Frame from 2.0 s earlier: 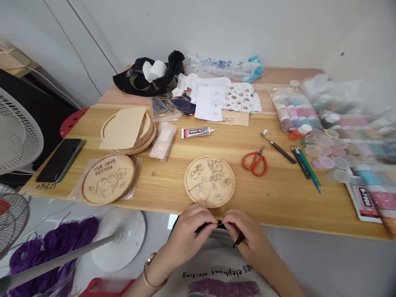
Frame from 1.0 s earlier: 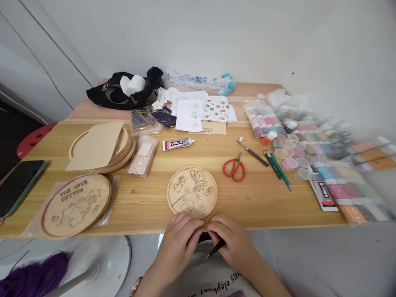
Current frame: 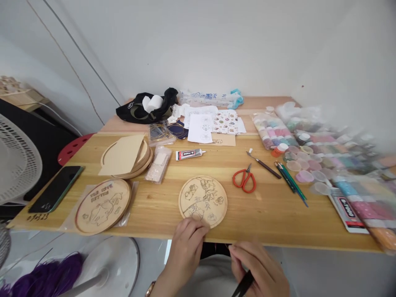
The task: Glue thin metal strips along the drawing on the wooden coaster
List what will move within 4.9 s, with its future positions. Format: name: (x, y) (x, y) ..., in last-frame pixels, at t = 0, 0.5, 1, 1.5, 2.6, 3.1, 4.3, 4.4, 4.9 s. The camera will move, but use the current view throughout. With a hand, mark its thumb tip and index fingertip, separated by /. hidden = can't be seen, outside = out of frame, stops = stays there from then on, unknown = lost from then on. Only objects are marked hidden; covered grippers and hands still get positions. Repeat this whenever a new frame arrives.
black tweezers: (243, 285) (224, 245) (218, 239) (216, 239) (212, 243) (214, 242) (219, 238) (220, 238) (224, 234)
left hand: (200, 232)/(210, 230) (204, 241)/(213, 238) (204, 232)/(208, 225) (205, 228)/(210, 221) (206, 226)/(211, 221) (207, 224)/(210, 220) (207, 223)/(206, 223) stops
right hand: (237, 255)/(227, 253) (225, 230)/(219, 233) (222, 230)/(215, 232) (220, 231)/(215, 235) (221, 229)/(213, 230) (220, 228)/(214, 229) (219, 223)/(218, 229) (219, 224)/(217, 228) (222, 224)/(214, 225)

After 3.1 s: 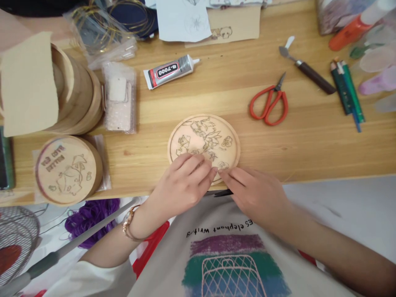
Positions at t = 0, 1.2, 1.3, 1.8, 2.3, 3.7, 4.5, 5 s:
black tweezers: (223, 193) (232, 187) (232, 188) (237, 182) (236, 180) hidden (258, 158) (269, 152)
left hand: (212, 178)/(217, 170) (212, 176)/(210, 174) (212, 176)/(210, 174) (212, 175)/(212, 172) (213, 175)/(211, 173) (214, 176)/(211, 174) (209, 185)/(216, 182) (192, 177)/(196, 173)
right hand: (230, 178)/(221, 177) (229, 175)/(226, 176) (229, 175)/(225, 175) (232, 173)/(221, 172) (232, 170)/(226, 172) unknown

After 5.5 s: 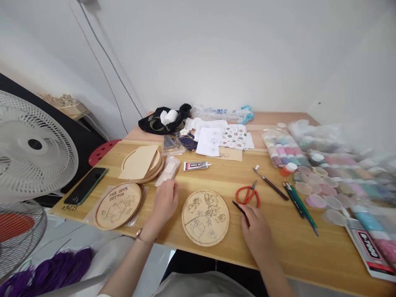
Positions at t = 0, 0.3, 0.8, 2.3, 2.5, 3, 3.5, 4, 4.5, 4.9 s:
B-7000 glue tube: (196, 166) (199, 164) (209, 206) (245, 241) (243, 240) (242, 243) (243, 245) stops
left hand: (177, 184)/(180, 185) (197, 169)/(202, 163) (209, 215)/(209, 193) (205, 256)/(206, 243) (204, 256)/(205, 242) (200, 253)/(205, 242) stops
right hand: (245, 211)/(237, 203) (245, 213)/(238, 205) (227, 257)/(218, 253) (225, 230)/(227, 227) (226, 227)/(228, 223) (221, 230)/(225, 230) stops

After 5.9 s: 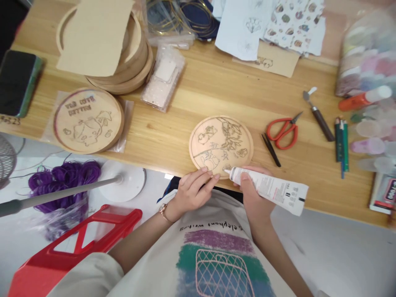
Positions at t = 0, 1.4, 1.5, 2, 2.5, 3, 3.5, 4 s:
round wooden coaster with panda and bamboo drawing: (221, 147) (221, 147) (221, 147) (221, 147) (221, 147) (221, 147) (221, 147) (216, 154)
B-7000 glue tube: (269, 188) (272, 193) (272, 193) (273, 194) (272, 193) (271, 193) (274, 195) (287, 206)
left hand: (208, 184)/(220, 176) (207, 185)/(218, 177) (207, 185)/(218, 177) (207, 185)/(218, 177) (208, 184)/(218, 177) (207, 184)/(217, 177) (208, 184)/(219, 177) (220, 200)/(230, 189)
right hand: (241, 171)/(241, 169) (242, 175)/(243, 171) (242, 175)/(244, 171) (243, 176)/(244, 171) (243, 176)/(244, 171) (245, 174)/(244, 172) (244, 175)/(245, 172) (259, 183)/(260, 179)

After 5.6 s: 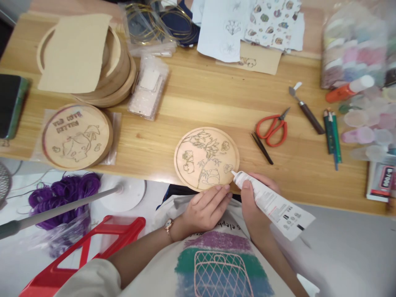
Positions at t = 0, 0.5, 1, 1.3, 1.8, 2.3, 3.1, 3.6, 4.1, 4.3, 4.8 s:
B-7000 glue tube: (273, 204) (275, 204) (277, 205) (284, 197) (266, 193) stops
left hand: (225, 208)/(230, 196) (225, 208)/(231, 196) (222, 208)/(229, 196) (208, 202)/(217, 192) (205, 197)/(214, 188) stops

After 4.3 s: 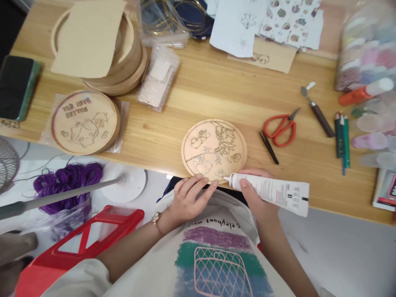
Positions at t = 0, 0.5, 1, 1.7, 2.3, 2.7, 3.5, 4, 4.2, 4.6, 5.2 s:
B-7000 glue tube: (270, 191) (270, 191) (275, 193) (274, 192) (274, 192) (275, 192) (272, 190) (272, 190) (272, 190) (274, 190) (297, 185)

